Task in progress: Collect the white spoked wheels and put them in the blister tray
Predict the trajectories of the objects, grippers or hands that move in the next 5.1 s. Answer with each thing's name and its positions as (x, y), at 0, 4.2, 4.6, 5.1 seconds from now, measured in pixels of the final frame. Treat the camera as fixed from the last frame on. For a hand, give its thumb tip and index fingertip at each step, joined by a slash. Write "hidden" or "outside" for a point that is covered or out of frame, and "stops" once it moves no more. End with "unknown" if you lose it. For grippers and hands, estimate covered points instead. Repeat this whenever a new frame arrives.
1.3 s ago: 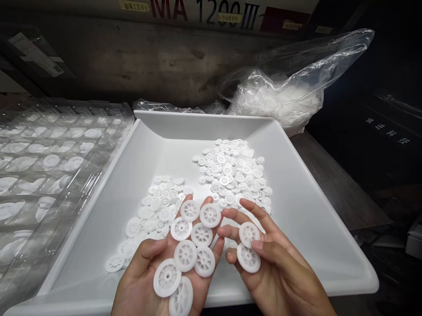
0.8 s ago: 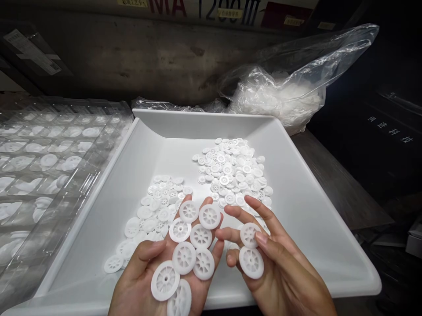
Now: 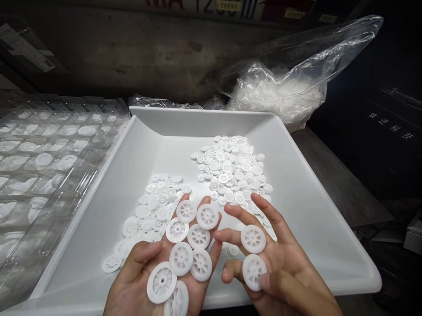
right hand: (257, 271)/(251, 195) (82, 121)/(90, 120) (91, 123)/(96, 119) (71, 121)/(73, 113)

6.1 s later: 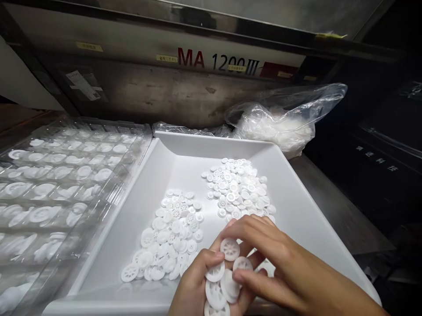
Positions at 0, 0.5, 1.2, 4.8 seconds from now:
left hand: (228, 248)/(238, 218) (226, 247)/(236, 222) (234, 252)/(257, 221) (110, 110)/(113, 113)
right hand: (235, 274)/(223, 244) (247, 278)/(237, 261) (250, 232)/(232, 222) unknown

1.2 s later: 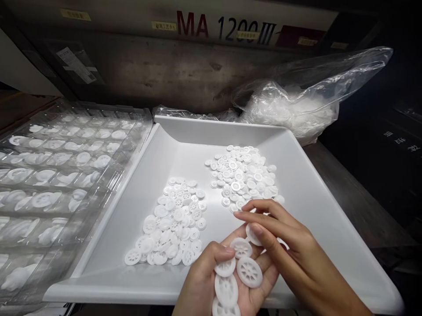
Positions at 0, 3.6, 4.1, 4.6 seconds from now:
handful of white spoked wheels: (236, 272) hidden hidden (360, 238)
left hand: (238, 248)/(266, 214) (104, 92)/(109, 96) (107, 91)/(108, 94) (220, 225)/(245, 219)

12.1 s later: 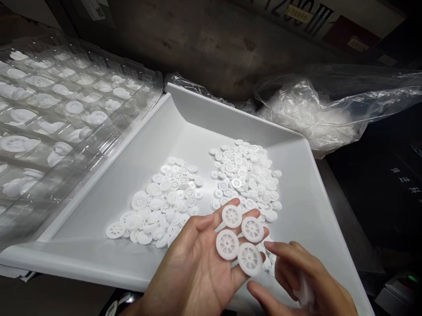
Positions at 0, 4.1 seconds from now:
handful of white spoked wheels: (305, 291) (295, 261)
small bunch of white spoked wheels: (240, 239) (233, 228)
left hand: (219, 209)/(248, 201) (216, 208)/(223, 194)
right hand: (255, 276)/(265, 243) (261, 228)/(260, 220)

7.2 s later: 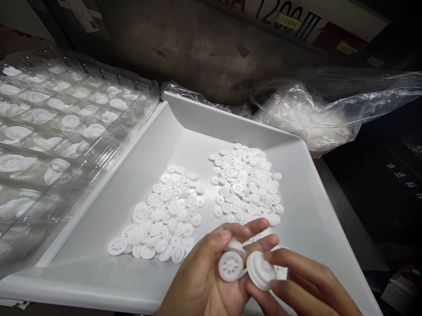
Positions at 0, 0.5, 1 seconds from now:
small bunch of white spoked wheels: (232, 261) (234, 254) (227, 241)
left hand: (230, 227)/(244, 233) (231, 227)/(245, 216) (228, 222)/(242, 217)

